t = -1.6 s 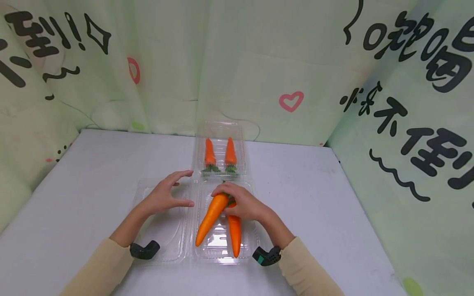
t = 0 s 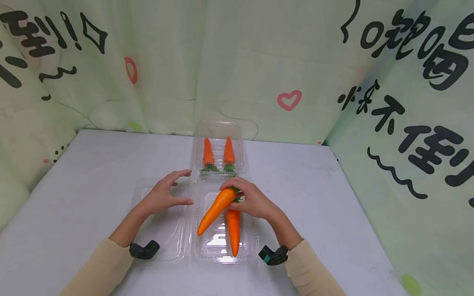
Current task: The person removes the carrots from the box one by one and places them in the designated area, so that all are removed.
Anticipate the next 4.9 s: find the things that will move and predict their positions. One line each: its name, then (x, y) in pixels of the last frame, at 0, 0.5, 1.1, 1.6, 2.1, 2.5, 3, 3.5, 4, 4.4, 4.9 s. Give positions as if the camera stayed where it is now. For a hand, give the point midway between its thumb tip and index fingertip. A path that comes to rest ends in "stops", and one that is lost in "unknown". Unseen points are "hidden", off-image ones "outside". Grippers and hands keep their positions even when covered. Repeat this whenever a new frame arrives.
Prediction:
large orange toy carrot: (218, 207) (220, 206) (222, 206) (224, 205) (227, 204) (228, 203) (230, 203) (232, 203) (234, 202) stops
right hand: (233, 196) (236, 195) (237, 195) (240, 193) (243, 193) (244, 193) (246, 193) (248, 193) (251, 193) stops

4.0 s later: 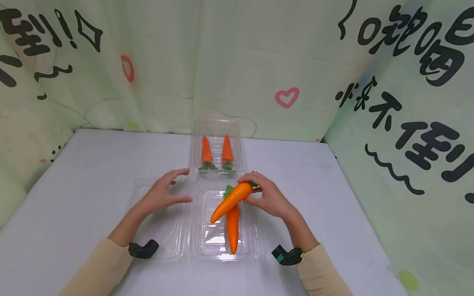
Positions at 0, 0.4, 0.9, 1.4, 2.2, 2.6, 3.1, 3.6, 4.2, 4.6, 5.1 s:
large orange toy carrot: (233, 200) (234, 199) (236, 198) (238, 198) (242, 198) (244, 197) (245, 196) (247, 196) (250, 194) stops
right hand: (249, 190) (250, 190) (252, 190) (254, 190) (258, 191) (260, 190) (262, 190) (263, 190) (267, 190) stops

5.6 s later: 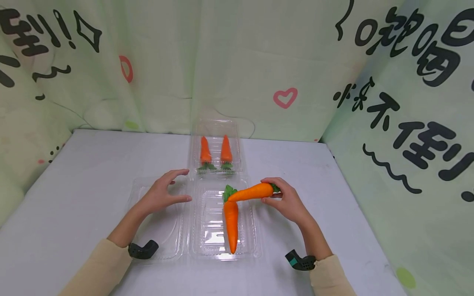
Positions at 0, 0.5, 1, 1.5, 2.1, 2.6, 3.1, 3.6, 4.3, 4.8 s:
large orange toy carrot: (254, 192) (256, 193) (258, 192) (259, 192) (261, 191) (262, 191) (264, 190) (264, 189) (267, 187) (269, 186)
right hand: (270, 189) (271, 189) (273, 189) (274, 189) (276, 190) (277, 190) (279, 189) (279, 189) (283, 189) (285, 189)

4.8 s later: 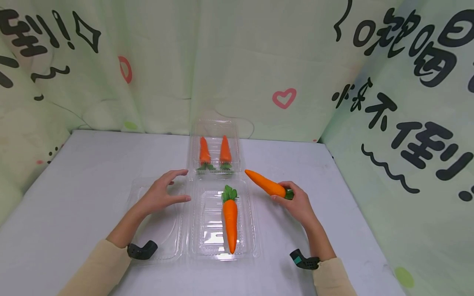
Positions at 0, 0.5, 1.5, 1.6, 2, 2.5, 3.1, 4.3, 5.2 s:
large orange toy carrot: (268, 186) (269, 185) (269, 187) (268, 187) (267, 190) (267, 193) (266, 194) (267, 196) (269, 198)

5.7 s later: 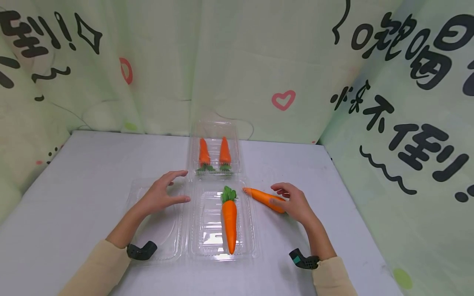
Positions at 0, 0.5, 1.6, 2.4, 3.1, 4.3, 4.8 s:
right hand: (279, 193) (276, 191) (269, 188) (265, 188) (261, 188) (256, 190) (253, 191)

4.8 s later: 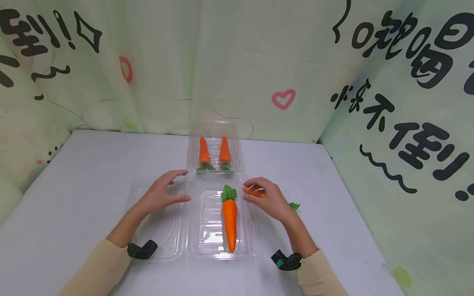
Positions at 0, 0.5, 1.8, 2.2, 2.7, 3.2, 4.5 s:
right hand: (253, 190) (251, 191) (246, 195) (243, 198) (241, 200) (240, 204) (229, 210)

